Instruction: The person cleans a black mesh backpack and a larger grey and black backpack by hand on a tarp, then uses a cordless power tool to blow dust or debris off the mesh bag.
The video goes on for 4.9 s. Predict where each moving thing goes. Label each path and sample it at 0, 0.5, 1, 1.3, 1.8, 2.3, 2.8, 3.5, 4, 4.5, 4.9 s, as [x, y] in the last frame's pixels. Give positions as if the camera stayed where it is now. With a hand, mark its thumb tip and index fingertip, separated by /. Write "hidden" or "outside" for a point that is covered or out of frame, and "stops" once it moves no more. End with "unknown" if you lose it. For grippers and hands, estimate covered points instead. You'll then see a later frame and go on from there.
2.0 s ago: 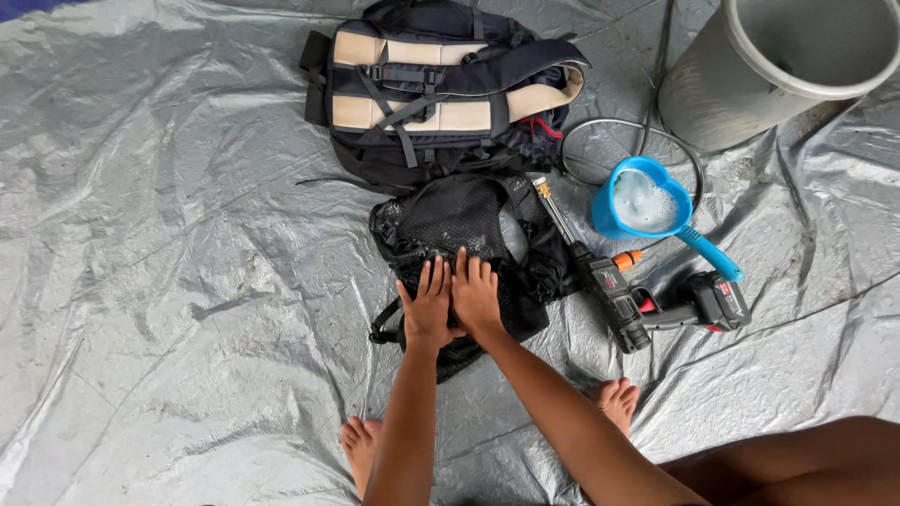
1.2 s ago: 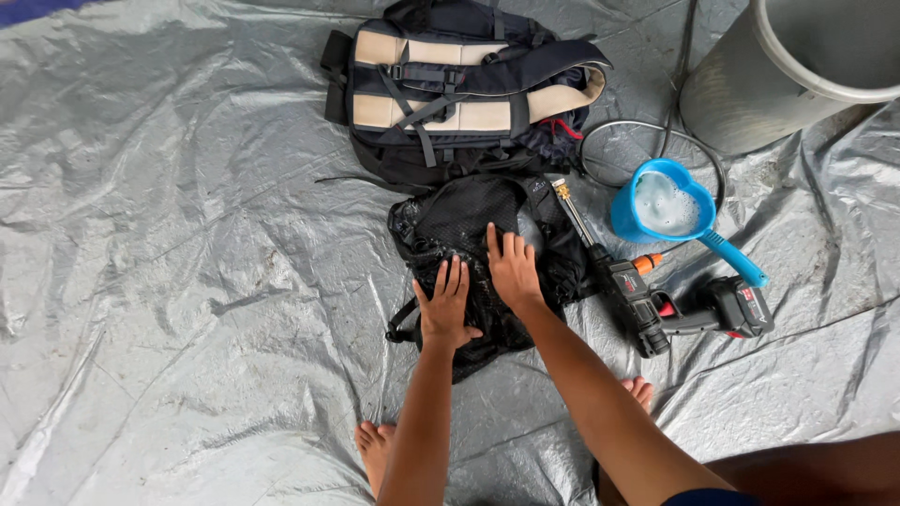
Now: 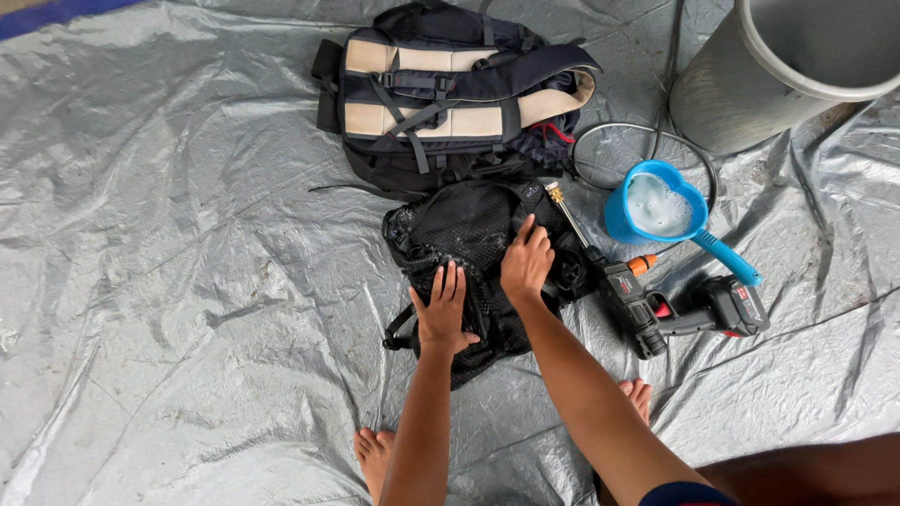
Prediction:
small brown scrub brush: [523, 235] [520, 236] [509, 261] [503, 276] [493, 300] [498, 304] [524, 248] [522, 253] hidden hidden hidden
left hand: [476, 338]/[463, 269] [476, 339]/[463, 269] [456, 329]/[464, 267] [475, 334]/[462, 266] [472, 333]/[466, 265] [471, 330]/[465, 265] [474, 331]/[465, 267] stops
right hand: [518, 237]/[531, 214] [510, 238]/[516, 215] [484, 334]/[483, 305] [470, 278]/[488, 243] [495, 330]/[484, 281] [496, 344]/[486, 300] [513, 267]/[522, 227] [505, 259]/[518, 231] [481, 259]/[482, 230] [475, 302]/[474, 271] [476, 310]/[475, 277]

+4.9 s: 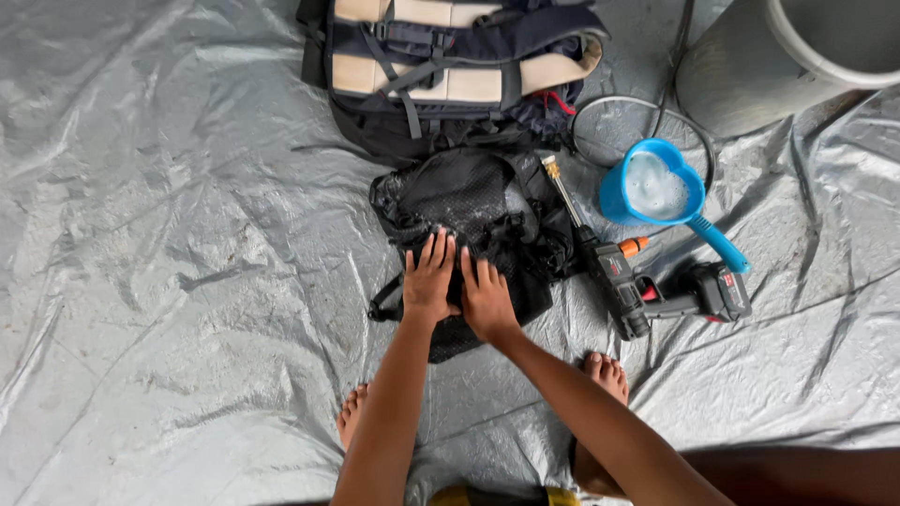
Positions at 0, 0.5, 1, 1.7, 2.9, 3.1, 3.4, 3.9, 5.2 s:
right hand: [463, 283]/[463, 250] [456, 239]/[461, 207] [454, 247]/[456, 216] [457, 239]/[462, 209] [462, 283]/[461, 251] [455, 251]/[458, 221] [471, 302]/[473, 271] [469, 273]/[473, 242] [456, 261]/[460, 230]

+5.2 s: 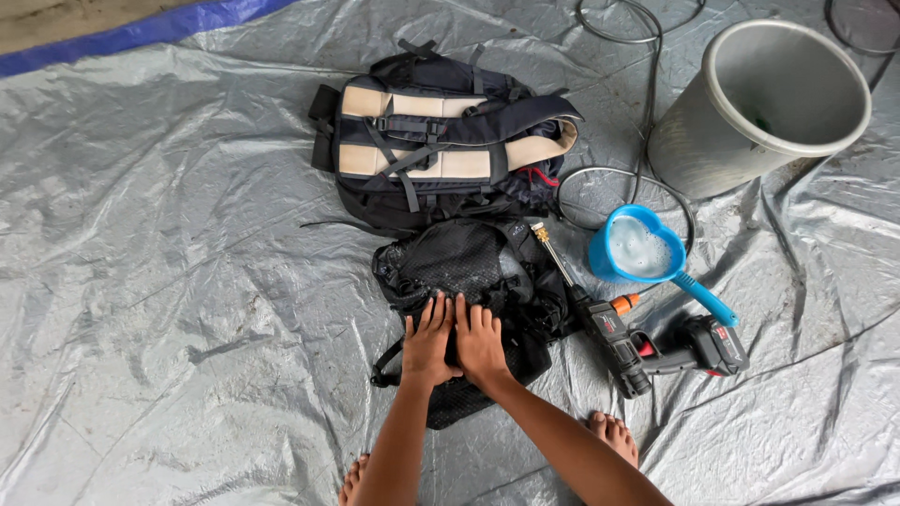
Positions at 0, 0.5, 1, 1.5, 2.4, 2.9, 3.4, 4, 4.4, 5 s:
small brown scrub brush: hidden hidden hidden hidden hidden hidden [491, 292] [460, 379] [427, 381] [426, 394]
left hand: [458, 373]/[452, 302] [459, 372]/[452, 303] [458, 373]/[452, 300] [460, 373]/[452, 301] [459, 373]/[452, 300] [455, 371]/[452, 300] [459, 372]/[453, 301] [434, 346]/[451, 300] stops
right hand: [456, 323]/[459, 294] [461, 317]/[463, 288] [472, 357]/[472, 326] [471, 352]/[472, 320] [470, 342]/[471, 314] [472, 372]/[465, 342] [476, 297]/[482, 271] [461, 390]/[444, 375] [420, 400]/[405, 389] [417, 405]/[398, 406]

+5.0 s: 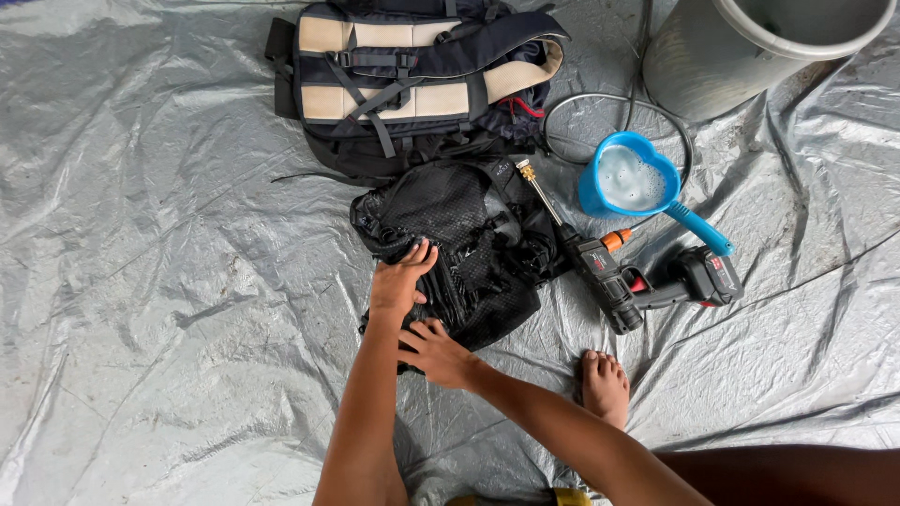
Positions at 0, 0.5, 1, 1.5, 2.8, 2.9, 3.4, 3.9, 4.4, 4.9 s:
small brown scrub brush: [415, 342] [414, 342] [523, 222] [629, 168] [466, 273] [446, 284] [440, 289] [434, 287] [425, 300] [440, 275]
left hand: [422, 298]/[438, 250] [424, 298]/[439, 250] [463, 313]/[446, 249] [471, 285]/[434, 277] [423, 316]/[420, 303] [424, 322]/[414, 312] [415, 315]/[409, 309] [406, 314]/[410, 311] stops
right hand: [406, 353]/[387, 355] [415, 362]/[388, 357] [521, 232]/[509, 211] [624, 182]/[632, 162] [471, 279]/[459, 266] [448, 292]/[435, 276] [444, 291]/[425, 285] [432, 291]/[420, 282] [429, 300]/[414, 299] [446, 282]/[427, 268]

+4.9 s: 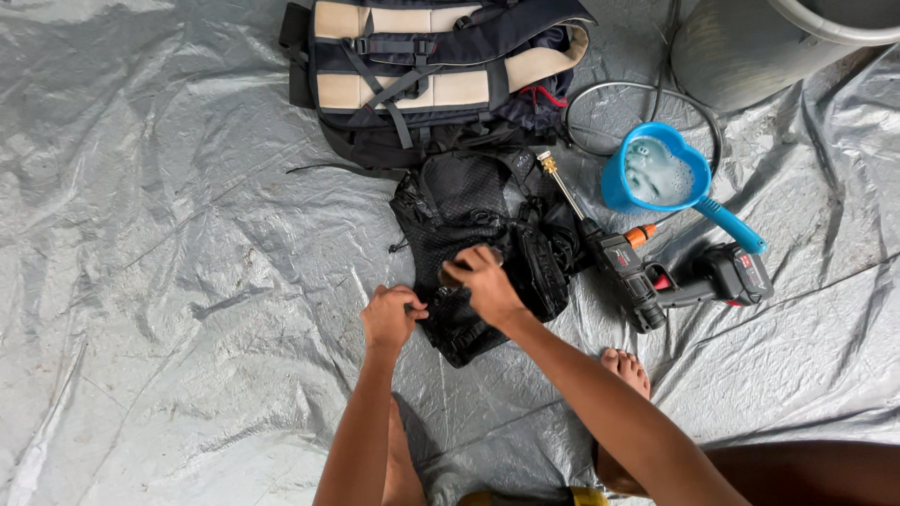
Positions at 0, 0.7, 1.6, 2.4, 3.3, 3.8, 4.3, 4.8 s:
small brown scrub brush: [457, 273] [445, 301] [440, 285] [469, 279] [449, 303] [451, 347] [460, 351] [466, 349]
left hand: [420, 313]/[422, 309] [424, 313]/[424, 310] [425, 312]/[418, 307] [427, 316]/[420, 307] [424, 322]/[423, 313] [441, 356]/[440, 342] [448, 350]/[444, 338] [452, 348]/[449, 337]
right hand: [463, 280]/[445, 266] [450, 304]/[433, 298] [446, 291]/[427, 277] [475, 280]/[458, 271] [454, 309]/[437, 298] [459, 351]/[442, 341] [471, 351]/[454, 345] [479, 343]/[461, 342]

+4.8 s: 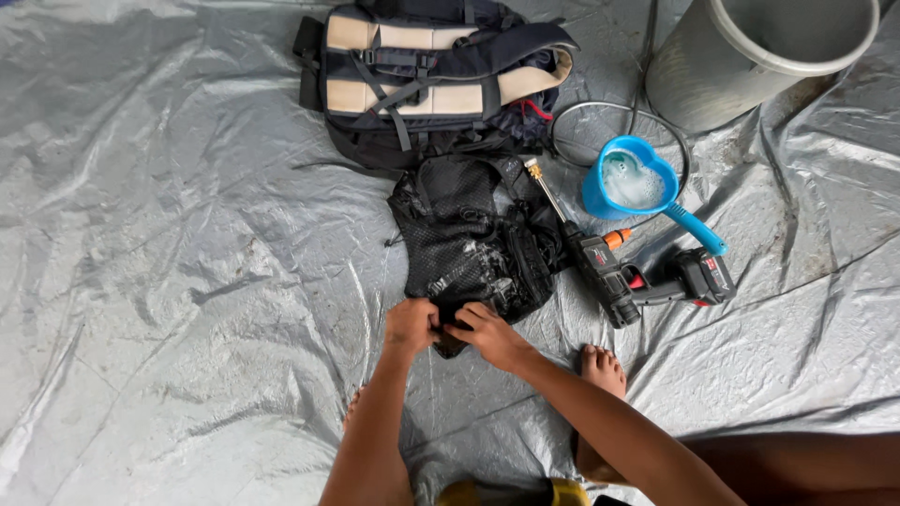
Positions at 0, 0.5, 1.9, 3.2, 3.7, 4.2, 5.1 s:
small brown scrub brush: [451, 337] [454, 337] [453, 326] [548, 197] [473, 257] [448, 290] [445, 283]
left hand: [438, 338]/[436, 328] [439, 340]/[436, 328] [439, 340]/[434, 329] [489, 291]/[496, 280] [387, 307]/[388, 303] [418, 317]/[434, 292] [425, 311]/[436, 291]
right hand: [464, 333]/[447, 330] [461, 339]/[449, 334] [463, 332]/[448, 323] [541, 202]/[555, 179] [467, 273]/[470, 238] [452, 298]/[444, 296] [450, 295]/[436, 277]

